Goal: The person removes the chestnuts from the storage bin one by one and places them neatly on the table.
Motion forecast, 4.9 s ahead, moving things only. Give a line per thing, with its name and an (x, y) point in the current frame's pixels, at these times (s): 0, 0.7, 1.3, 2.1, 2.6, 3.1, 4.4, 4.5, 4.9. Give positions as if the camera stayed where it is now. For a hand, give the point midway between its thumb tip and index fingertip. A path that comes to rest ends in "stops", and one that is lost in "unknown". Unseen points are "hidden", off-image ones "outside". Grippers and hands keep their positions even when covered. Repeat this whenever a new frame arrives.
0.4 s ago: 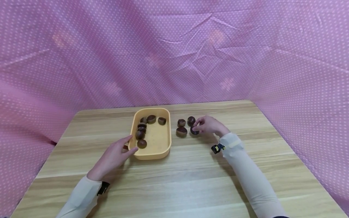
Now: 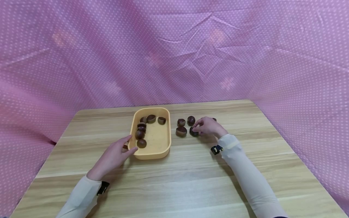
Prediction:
dark brown chestnut: (142, 125) (142, 125) (142, 125) (142, 125) (140, 126) (141, 126) (168, 109) (174, 109) (194, 114)
right hand: (191, 129) (188, 115) (156, 106) (139, 121) (139, 125) (140, 127) (166, 108) (172, 109) (192, 114)

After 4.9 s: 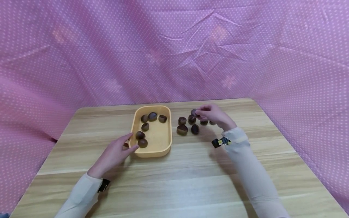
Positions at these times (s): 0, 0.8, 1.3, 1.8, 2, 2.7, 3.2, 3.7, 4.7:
dark brown chestnut: (195, 113) (207, 127) stops
dark brown chestnut: (145, 127) (145, 127) (145, 127) (145, 127) (145, 127) (145, 127) (145, 127) (146, 128) (145, 118)
right hand: (193, 112) (206, 127) (206, 127) (199, 121) (189, 117) (150, 113) (142, 121) (143, 128) (140, 119)

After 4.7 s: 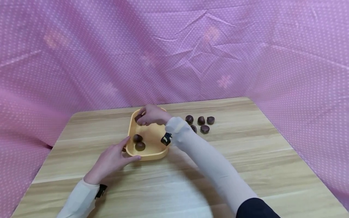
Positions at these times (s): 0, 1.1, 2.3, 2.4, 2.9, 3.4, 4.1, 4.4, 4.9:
dark brown chestnut: (139, 119) (208, 116) (214, 128) stops
right hand: (136, 120) (203, 115) (212, 127) (212, 127) (213, 125) (200, 119) (149, 109) (136, 115) (135, 135)

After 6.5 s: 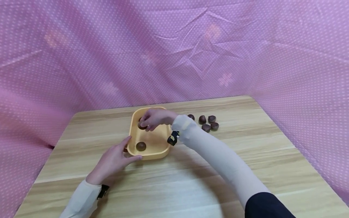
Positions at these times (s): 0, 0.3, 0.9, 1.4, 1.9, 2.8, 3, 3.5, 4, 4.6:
dark brown chestnut: (142, 125) (153, 118) (178, 123) (185, 136) (185, 142) stops
right hand: (139, 126) (150, 118) (174, 123) (182, 138) (184, 143) (166, 123) (153, 114) (137, 107) (143, 116) (149, 120)

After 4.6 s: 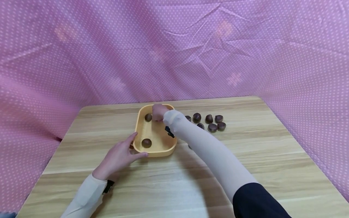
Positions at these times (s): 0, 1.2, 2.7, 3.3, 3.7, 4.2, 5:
dark brown chestnut: (156, 116) (150, 110) (207, 135) (204, 139) stops
right hand: (155, 118) (146, 111) (203, 137) (202, 140) (195, 125) (157, 106) (141, 133)

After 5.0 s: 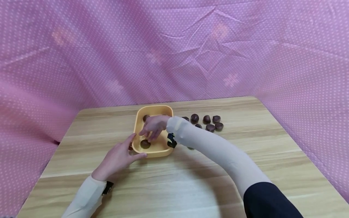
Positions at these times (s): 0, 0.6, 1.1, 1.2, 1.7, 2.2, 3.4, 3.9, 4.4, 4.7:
dark brown chestnut: (145, 144) (145, 144) (145, 147) (146, 147) (149, 148) (147, 133) (209, 128) (214, 137) stops
right hand: (139, 135) (140, 144) (141, 151) (142, 152) (144, 153) (145, 135) (205, 126) (211, 135) (211, 137) (212, 133)

